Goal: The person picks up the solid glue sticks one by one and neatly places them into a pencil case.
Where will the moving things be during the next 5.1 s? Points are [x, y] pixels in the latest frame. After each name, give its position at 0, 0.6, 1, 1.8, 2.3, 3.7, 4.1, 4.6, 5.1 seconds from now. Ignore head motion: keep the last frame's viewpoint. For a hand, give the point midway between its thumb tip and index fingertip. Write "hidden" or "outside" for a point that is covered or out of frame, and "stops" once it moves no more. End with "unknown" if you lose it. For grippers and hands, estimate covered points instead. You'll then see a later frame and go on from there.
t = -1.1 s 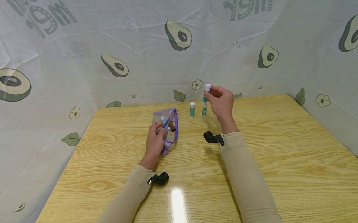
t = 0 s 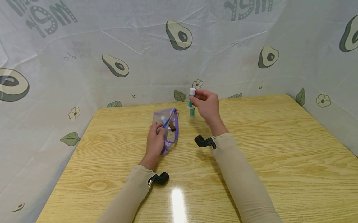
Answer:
green glue stick with white cap: [191, 98] [184, 101] [182, 103] [178, 110] [176, 116] [173, 119] [172, 122] [172, 123] [169, 125]
right hand: [195, 95] [188, 98] [185, 100] [181, 107] [179, 113] [176, 116] [177, 119] stops

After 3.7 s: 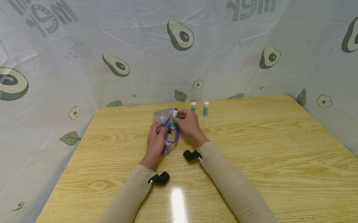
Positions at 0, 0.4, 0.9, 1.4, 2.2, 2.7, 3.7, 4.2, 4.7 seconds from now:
green glue stick with white cap: [174, 120] [173, 123] [173, 123] [170, 125] stops
right hand: [177, 116] [178, 119] [177, 121] [177, 120] [177, 112] [177, 107] [180, 99] [182, 98] [186, 96]

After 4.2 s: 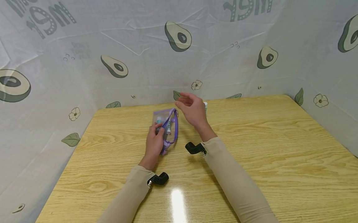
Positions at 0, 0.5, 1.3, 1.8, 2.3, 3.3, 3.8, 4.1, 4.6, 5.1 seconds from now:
right hand: [181, 98] [184, 97] [204, 90] [210, 88] [210, 91] [207, 104] [207, 106] [207, 106] [207, 103] [206, 96]

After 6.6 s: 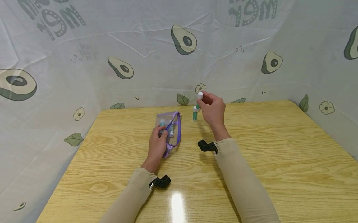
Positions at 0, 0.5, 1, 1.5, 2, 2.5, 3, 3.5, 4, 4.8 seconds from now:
green glue stick with white cap: [199, 102] [191, 104] [185, 108] [180, 115] [179, 120] [177, 122] [177, 125] [175, 126] stops
right hand: [202, 96] [194, 99] [188, 104] [184, 110] [182, 116] [182, 117] [182, 121] [182, 121] [181, 118] [182, 107]

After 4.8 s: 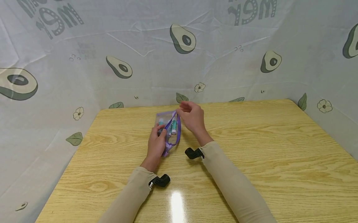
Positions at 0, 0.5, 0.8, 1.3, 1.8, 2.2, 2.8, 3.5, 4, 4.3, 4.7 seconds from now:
right hand: [182, 106] [183, 100] [184, 99] [187, 95] [197, 91] [202, 89] [201, 92] [200, 99] [199, 103] [199, 105] [197, 107]

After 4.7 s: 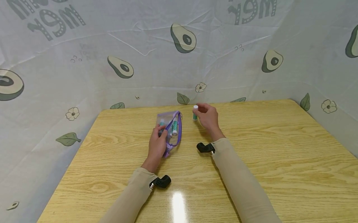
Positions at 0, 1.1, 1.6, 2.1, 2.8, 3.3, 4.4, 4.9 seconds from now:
green glue stick with white cap: [195, 113] [195, 111] [195, 111] [194, 111] [191, 113] [187, 114] [176, 123] [175, 124]
right hand: [198, 107] [197, 107] [197, 106] [197, 107] [195, 107] [192, 108] [181, 117] [180, 118]

